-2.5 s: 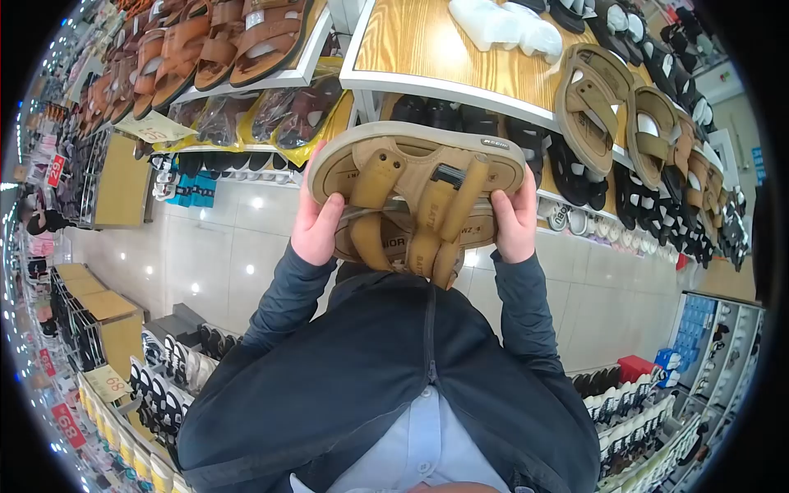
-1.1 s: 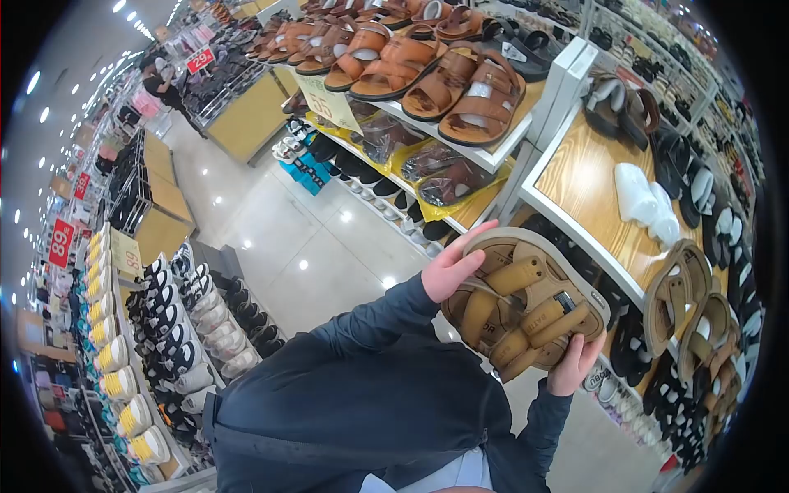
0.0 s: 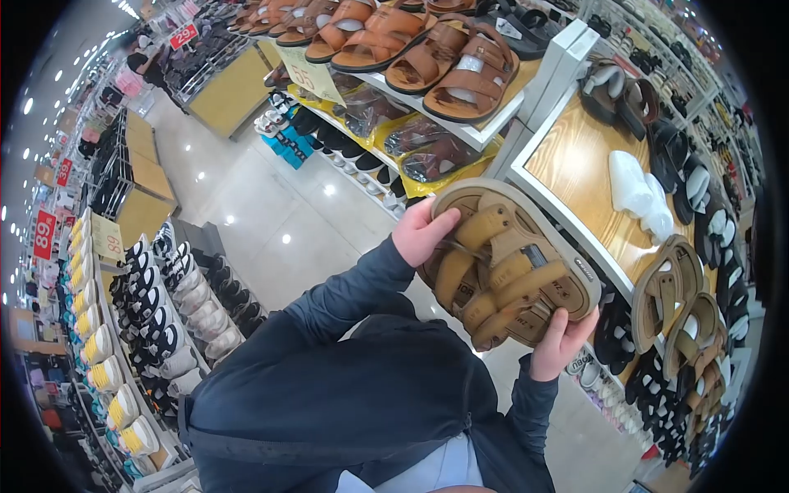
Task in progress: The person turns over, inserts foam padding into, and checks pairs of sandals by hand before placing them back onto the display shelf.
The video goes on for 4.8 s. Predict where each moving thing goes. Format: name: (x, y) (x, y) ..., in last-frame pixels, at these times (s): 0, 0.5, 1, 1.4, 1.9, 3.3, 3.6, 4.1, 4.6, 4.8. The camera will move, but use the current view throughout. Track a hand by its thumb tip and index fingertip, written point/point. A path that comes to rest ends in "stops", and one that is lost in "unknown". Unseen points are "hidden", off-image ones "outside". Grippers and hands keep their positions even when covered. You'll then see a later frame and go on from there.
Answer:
pair of tan strap sandals: (505, 261) (508, 265) (507, 266) (507, 264) (516, 272) (520, 282) (518, 288) (514, 282) (497, 265) (483, 249)
left hand: (455, 214)/(468, 199) (460, 215)/(475, 205) (459, 217)/(471, 206) (460, 218)/(472, 206) (462, 228)/(474, 211) (465, 242)/(475, 227) (465, 242)/(480, 230) (462, 235)/(475, 227) (445, 209)/(461, 201) (432, 196)/(449, 188)
right hand: (564, 312)/(585, 291) (572, 302)/(589, 280) (573, 301)/(588, 280) (567, 306)/(586, 285) (578, 299)/(592, 276) (570, 311)/(594, 297) (573, 309)/(591, 290) (572, 304)/(594, 289) (570, 299)/(570, 282) (566, 281)/(573, 262)

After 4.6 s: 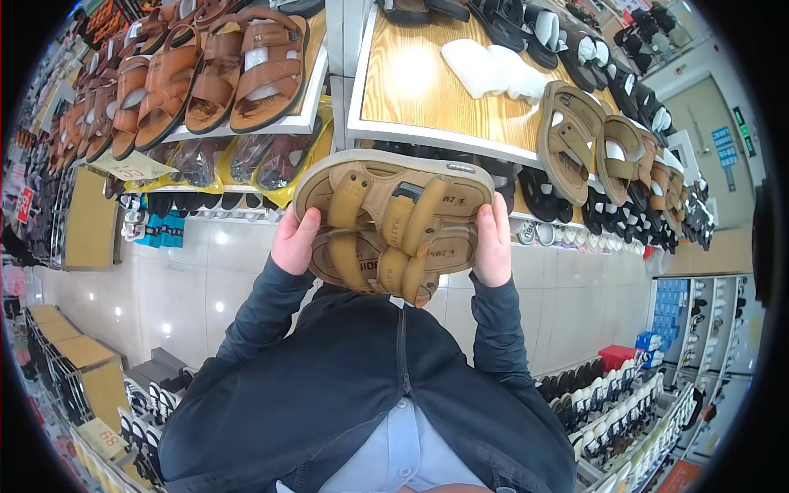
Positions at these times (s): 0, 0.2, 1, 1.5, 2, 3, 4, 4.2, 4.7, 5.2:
pair of tan strap sandals: (393, 224) (370, 221) (337, 243) (360, 263) (358, 262) (391, 240) (372, 229) (372, 228) (379, 242) (387, 282)
left hand: (312, 209)/(322, 189) (293, 206)/(304, 186) (265, 238)/(273, 206) (293, 279)/(290, 245) (287, 273)/(292, 236) (331, 231)/(342, 192) (320, 240)/(334, 207) (325, 240)/(332, 208) (314, 252)/(325, 219) (321, 292)/(343, 282)
right hand: (482, 206)/(472, 190) (467, 197)/(463, 174) (438, 236)/(444, 205) (471, 234)/(458, 211) (468, 232)/(460, 211) (458, 226)/(453, 212) (453, 213)/(459, 197) (457, 209)/(462, 194) (502, 228)/(466, 202) (513, 230)/(476, 229)

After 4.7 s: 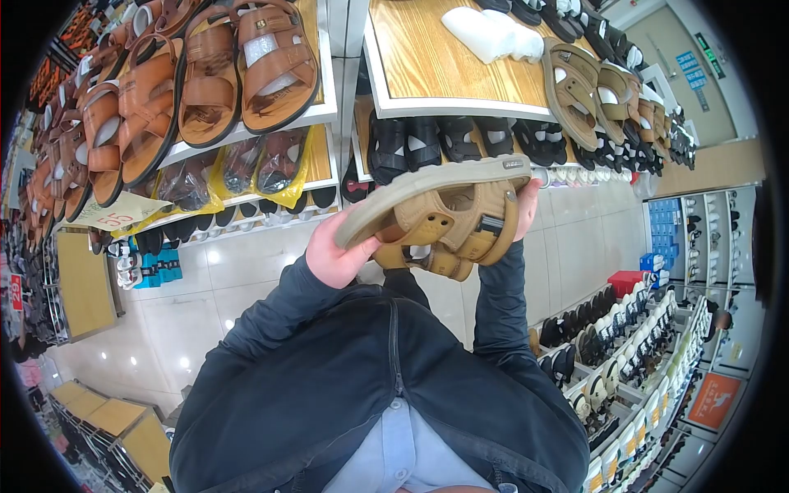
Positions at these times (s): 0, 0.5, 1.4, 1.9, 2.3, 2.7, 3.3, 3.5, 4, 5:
pair of tan strap sandals: (436, 218) (460, 255) (471, 257) (469, 261) (468, 267) (465, 267) (446, 235) (414, 219) (406, 218) (395, 227)
left hand: (374, 244)/(377, 207) (407, 283)/(437, 266) (418, 289)/(448, 276) (418, 291)/(447, 279) (418, 296)/(445, 281) (413, 296)/(442, 277) (378, 260)/(385, 214) (353, 231)/(360, 203) (309, 209)/(344, 201) (309, 205)/(341, 197)
right hand: (543, 183)/(503, 164) (548, 183)/(522, 187) (556, 178)/(531, 198) (556, 179)/(530, 200) (550, 180)/(526, 201) (549, 181)/(524, 201) (546, 192)/(504, 177) (524, 199)/(495, 175) (481, 196)/(481, 196) (465, 212)/(472, 210)

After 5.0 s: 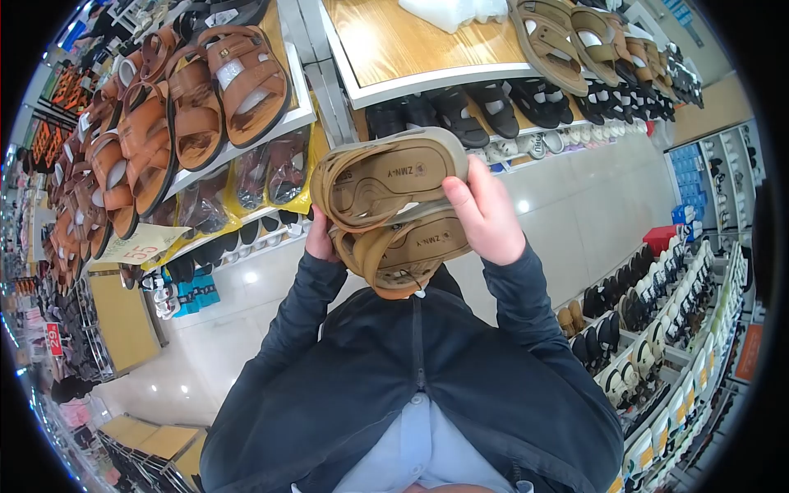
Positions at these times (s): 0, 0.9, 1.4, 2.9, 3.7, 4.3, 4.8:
pair of tan strap sandals: (392, 210) (390, 203) (391, 202) (433, 103) (412, 90) (395, 104) (408, 132)
white foam insert: (434, 11) (434, 11) (434, 11) (434, 11) (434, 11) (435, 6) outside
left hand: (313, 205)/(343, 192) (304, 202)/(337, 191) (315, 211)/(323, 194) (359, 147)/(376, 126) (352, 153)/(368, 125) (345, 163)/(355, 142) (347, 188)/(370, 159)
right hand: (446, 178)/(457, 176) (457, 167)/(458, 163) (470, 178)/(471, 151) (487, 29)/(468, 22) (443, 1)/(427, 1) (479, 16)/outside (492, 2)/outside

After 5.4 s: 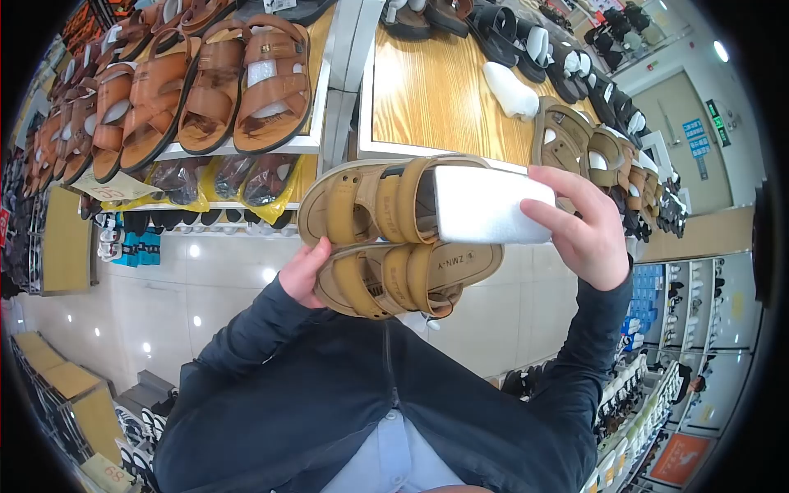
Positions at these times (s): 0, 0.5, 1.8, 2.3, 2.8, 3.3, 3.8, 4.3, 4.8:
pair of tan strap sandals: (394, 237) (396, 244) (404, 237) (406, 232) (404, 234) (400, 235) (392, 241) (376, 240) (370, 231)
white foam insert: (491, 205) (492, 209) (504, 252) (475, 262) (455, 268) (427, 268) (405, 275) (390, 277) (384, 265)
white foam insert: (509, 90) (509, 90) (509, 90) (509, 90) (509, 90) (509, 90) (509, 90) (505, 82) (515, 184)
left hand: (325, 234)/(359, 228) (334, 232)/(364, 231) (346, 223)/(376, 225) (348, 217)/(377, 219) (349, 220)/(374, 220) (343, 225)/(366, 219) (329, 236)/(348, 222) (302, 244)/(328, 229) (298, 230)/(324, 216)
right hand: (552, 214)/(527, 201) (543, 221)/(508, 210) (545, 264)/(536, 242) (505, 282)/(494, 267) (484, 290)/(481, 252) (466, 297)/(476, 257) (483, 271)/(484, 246) (502, 102)/(530, 86) (551, 222)/(550, 154)

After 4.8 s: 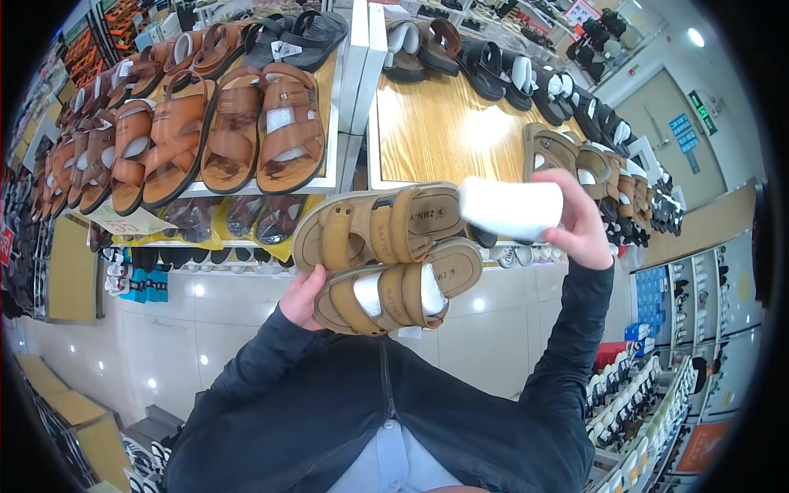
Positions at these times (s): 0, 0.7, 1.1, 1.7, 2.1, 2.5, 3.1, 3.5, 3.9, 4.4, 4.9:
pair of tan strap sandals: (385, 261) (398, 273) (403, 275) (407, 271) (416, 249) (432, 205) (429, 174) (467, 170) (470, 161) (457, 144) (452, 142)
white foam insert: (398, 292) (413, 306) (416, 306) (420, 303) (431, 279) (449, 231) (440, 177) (483, 164) (488, 151) (475, 138) (469, 135)
white foam insert: (510, 208) (438, 243) (430, 245) (430, 244) (417, 217) (423, 174) (404, 154) (443, 153) (445, 151) (434, 127) (428, 126)
left hand: (320, 263)/(342, 250) (336, 266)/(360, 257) (340, 268)/(363, 258) (347, 265)/(369, 257) (353, 251)/(379, 241) (370, 218)/(387, 205) (396, 202)/(413, 189) (434, 211)/(452, 194) (420, 222)/(422, 205) (399, 194)/(410, 188) (385, 193)/(405, 191)
right hand: (544, 237)/(537, 179) (473, 268)/(464, 211) (461, 274)/(461, 209) (469, 255)/(472, 225) (507, 237)/(507, 208) (547, 234)/(554, 213) (520, 253)/(530, 237) (501, 238)/(510, 216) (509, 221)/(517, 199) (495, 208)/(503, 187) (486, 205)/(495, 185)

